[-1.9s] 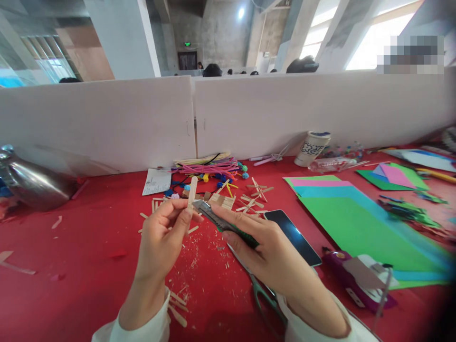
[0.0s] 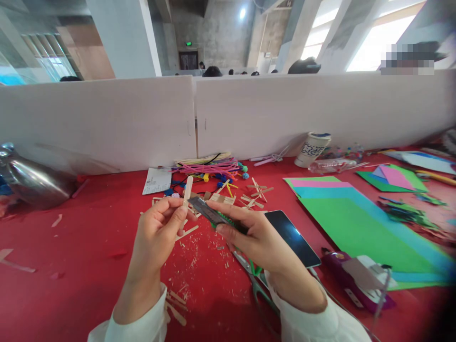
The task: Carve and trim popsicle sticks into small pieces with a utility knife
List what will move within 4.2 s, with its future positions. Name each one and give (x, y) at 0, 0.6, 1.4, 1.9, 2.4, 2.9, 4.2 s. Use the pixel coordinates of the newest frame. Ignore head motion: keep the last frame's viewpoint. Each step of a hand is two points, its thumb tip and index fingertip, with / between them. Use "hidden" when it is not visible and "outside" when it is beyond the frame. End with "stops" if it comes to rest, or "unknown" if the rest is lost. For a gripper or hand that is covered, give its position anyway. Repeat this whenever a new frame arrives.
wooden popsicle stick: (187, 192) (210, 202) stops
green and gray utility knife: (222, 222) (241, 209) (234, 209) (232, 212) (231, 208) (230, 206) (227, 213)
left hand: (189, 206)/(189, 209) (208, 218)/(213, 213) (213, 221)/(218, 209) (212, 220)/(217, 206) (211, 221)/(217, 212) (209, 221)/(216, 212) (205, 218)/(213, 207)
right hand: (219, 228)/(204, 205) (222, 213)/(220, 215) (214, 211)/(213, 208) (216, 210)/(214, 211) (214, 213)/(217, 218) (214, 213)/(216, 216) (213, 213)/(210, 211)

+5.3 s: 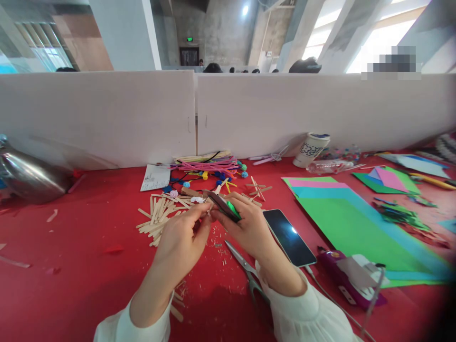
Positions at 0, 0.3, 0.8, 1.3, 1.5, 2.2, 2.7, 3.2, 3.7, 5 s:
wooden popsicle stick: (213, 199) (214, 199) (211, 197) (213, 197) (212, 198) (215, 197) (213, 197) (201, 188) (196, 186) (193, 187)
green and gray utility knife: (227, 210) (227, 211) (237, 202) (231, 206) (230, 206) (228, 210) (236, 204) (233, 203) (226, 225) (226, 223)
left hand: (206, 218)/(214, 207) (206, 218)/(213, 207) (209, 212)/(213, 203) (208, 216)/(213, 205) (207, 217)/(213, 205) (207, 218)/(214, 207) (209, 215)/(213, 205) (200, 206)/(200, 195) (200, 202)/(198, 196) (194, 204)/(194, 201)
right hand: (215, 210)/(216, 215) (217, 211)/(214, 213) (220, 206)/(220, 206) (215, 208)/(215, 211) (215, 209)/(215, 209) (218, 210)/(219, 215) (220, 205)/(226, 215) (221, 208)/(223, 196) (226, 234)/(210, 199) (218, 227)/(205, 196)

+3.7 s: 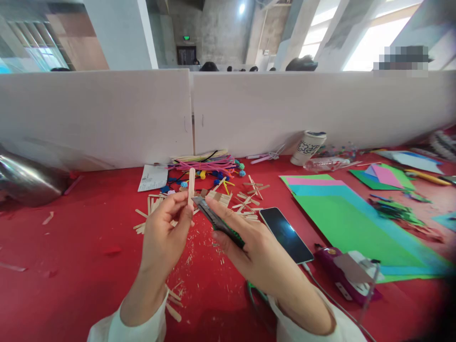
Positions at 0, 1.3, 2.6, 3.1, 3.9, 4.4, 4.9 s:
left hand: (195, 203)/(194, 196) (190, 204)/(190, 201) (191, 204)/(191, 200) (190, 203)/(189, 200) (190, 204)/(192, 201) (190, 207)/(192, 206) (188, 204)/(188, 202)
right hand: (222, 234)/(205, 199) (213, 227)/(201, 196) (216, 229)/(202, 197) (218, 230)/(201, 197) (220, 231)/(202, 199) (214, 232)/(200, 200) (211, 229)/(199, 198)

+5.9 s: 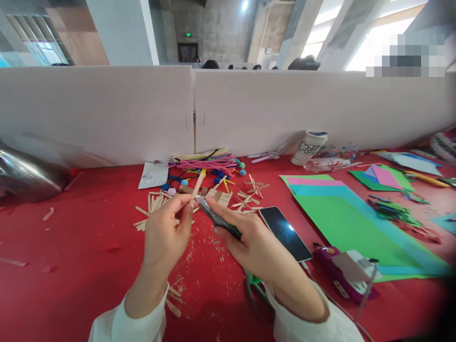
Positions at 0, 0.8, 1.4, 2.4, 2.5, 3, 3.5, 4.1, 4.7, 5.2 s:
wooden popsicle stick: (197, 186) (191, 186) (208, 199) (189, 182) (188, 182) (193, 183) (198, 185) (195, 185) stops
green and gray utility knife: (222, 221) (222, 215) (227, 207) (220, 217) stops
left hand: (193, 204)/(197, 202) (192, 200)/(193, 198) (208, 216)/(215, 210) (192, 199)/(190, 195) (192, 198)/(190, 194) (193, 202)/(192, 196) (191, 204)/(197, 199) (191, 204)/(195, 201) stops
right hand: (221, 230)/(204, 200) (213, 220)/(204, 191) (214, 209)/(212, 209) (213, 222)/(210, 216) (212, 223)/(210, 218) (213, 220)/(213, 219) (216, 223)/(216, 222) (209, 221)/(218, 228) (212, 222)/(219, 229) (213, 221)/(218, 228)

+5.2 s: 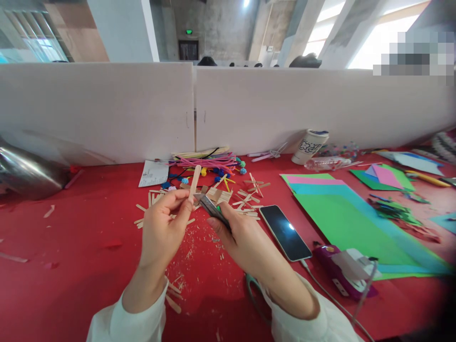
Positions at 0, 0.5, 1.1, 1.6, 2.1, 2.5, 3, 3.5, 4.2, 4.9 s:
green and gray utility knife: (219, 214) (218, 214) (215, 215) (212, 221) (212, 214) (213, 213) (212, 214) (209, 217) (218, 211) (214, 211)
right hand: (213, 219)/(218, 225) (214, 219)/(219, 225) (209, 221)/(216, 228) (199, 216)/(210, 228) (206, 218)/(213, 223) (207, 219)/(218, 226) (209, 223)/(212, 226) (200, 219)/(209, 229) (209, 217)/(223, 228) (208, 219)/(220, 226)

